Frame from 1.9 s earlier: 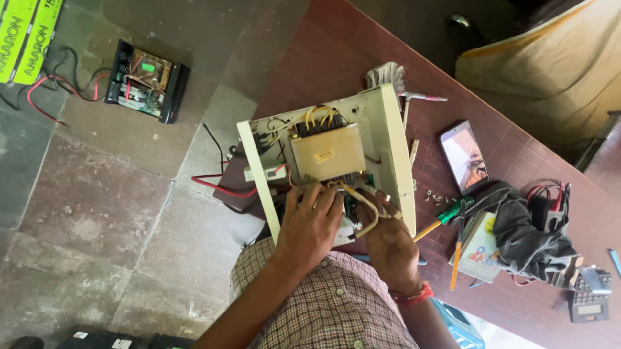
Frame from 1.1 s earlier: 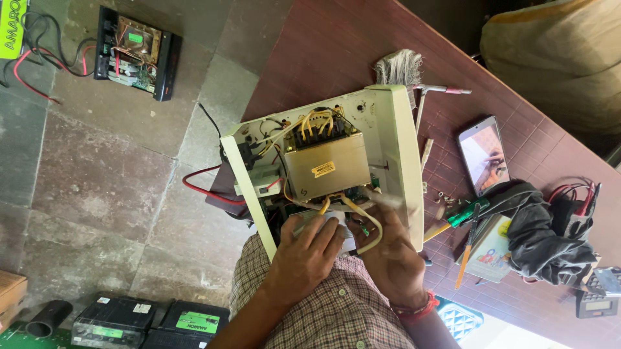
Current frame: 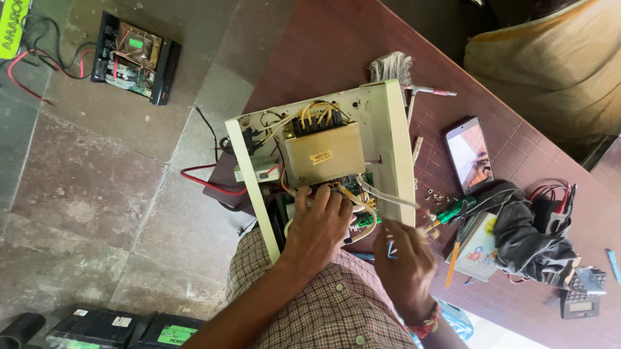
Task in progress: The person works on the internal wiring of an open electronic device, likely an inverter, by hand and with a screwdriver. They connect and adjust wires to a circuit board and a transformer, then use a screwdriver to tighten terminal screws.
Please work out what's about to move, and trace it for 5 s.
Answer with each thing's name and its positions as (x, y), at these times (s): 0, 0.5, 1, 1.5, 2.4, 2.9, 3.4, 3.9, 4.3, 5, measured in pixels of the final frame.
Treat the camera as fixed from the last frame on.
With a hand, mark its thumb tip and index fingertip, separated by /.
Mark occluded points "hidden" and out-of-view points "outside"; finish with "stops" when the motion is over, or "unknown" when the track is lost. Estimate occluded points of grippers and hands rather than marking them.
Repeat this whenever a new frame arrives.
green circuit board with metal heat sinks: (353, 215) (349, 219) (345, 231) (343, 233) (342, 231) (308, 232) (294, 232) (296, 230) (301, 231) (303, 229)
left hand: (346, 219)/(342, 203) (341, 217)/(340, 202) (345, 217)/(337, 205) (347, 222)/(340, 207) (346, 218)/(343, 202) (300, 275)/(285, 256) (293, 259)/(291, 253) (295, 256)/(292, 250) (293, 254)/(287, 247) (292, 252)/(288, 246)
right hand: (381, 230)/(386, 218) (391, 214)/(391, 206) (350, 259)/(353, 249) (340, 250)/(345, 227) (341, 249)/(346, 226) (342, 242)/(340, 226) (339, 239)/(331, 228) (341, 237)/(330, 228) (344, 239)/(333, 230) (334, 244)/(333, 225)

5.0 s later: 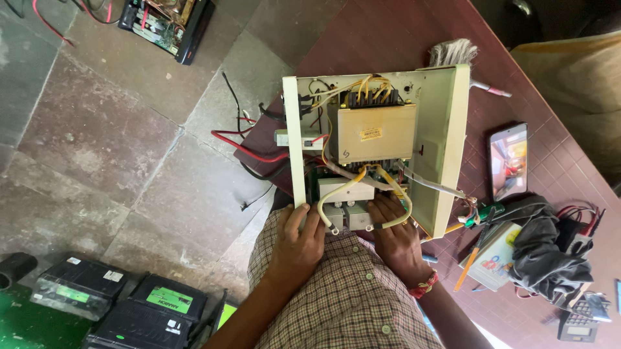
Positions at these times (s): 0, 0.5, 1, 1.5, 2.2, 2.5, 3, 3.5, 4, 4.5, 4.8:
green circuit board with metal heat sinks: (349, 200) (347, 202) (348, 205) (348, 205) (346, 223) stops
left hand: (322, 224)/(319, 217) (321, 220)/(317, 209) (319, 220)/(315, 208) (318, 225)/(315, 211) (331, 271)/(315, 248) outside unknown
right hand: (365, 222)/(371, 202) (373, 219)/(371, 201) (377, 217)/(368, 204) (377, 220)/(369, 205) (383, 261)/(389, 237) (436, 260)/(448, 244) (477, 227)/(489, 214) (539, 216)/(547, 208) (504, 204)/(502, 200) (475, 190)/(482, 189) (492, 200)/(494, 196)

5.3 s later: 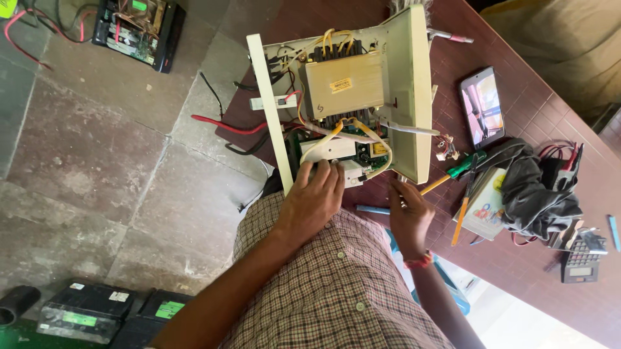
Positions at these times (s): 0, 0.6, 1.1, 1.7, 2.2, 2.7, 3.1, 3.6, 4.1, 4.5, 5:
right hand: (393, 188)/(393, 181) (394, 177)/(395, 169) (393, 174)/(394, 166) (396, 173)/(393, 164) (396, 173)/(396, 161) (394, 172)/(395, 162) (393, 171)/(395, 163) (394, 172)/(396, 162) (395, 174)/(396, 163) (393, 173)/(393, 163) (389, 169)/(391, 164)

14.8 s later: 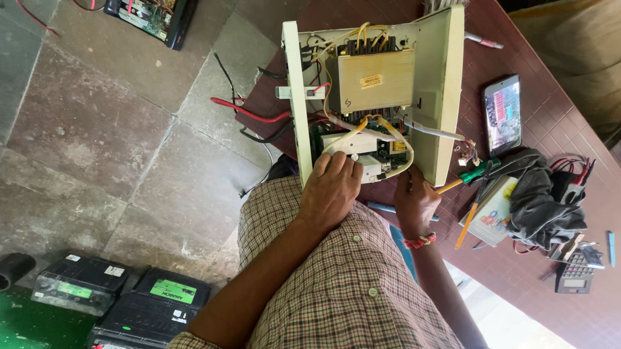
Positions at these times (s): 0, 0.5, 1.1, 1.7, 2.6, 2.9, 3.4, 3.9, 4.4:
left hand: (353, 175)/(350, 169) (354, 175)/(352, 167) (355, 175)/(352, 167) (355, 175)/(354, 168) (379, 200)/(381, 176) (382, 226)/(391, 209) (365, 227)/(367, 217) (356, 223)/(358, 216) (359, 220)/(357, 213)
right hand: (406, 169)/(408, 165) (405, 165)/(403, 167) (403, 167)/(405, 165) (406, 166)/(409, 168) (400, 209)/(397, 208) (394, 217)/(390, 217) (464, 181)/(468, 181) (464, 174)/(479, 175) (476, 180)/(476, 181)

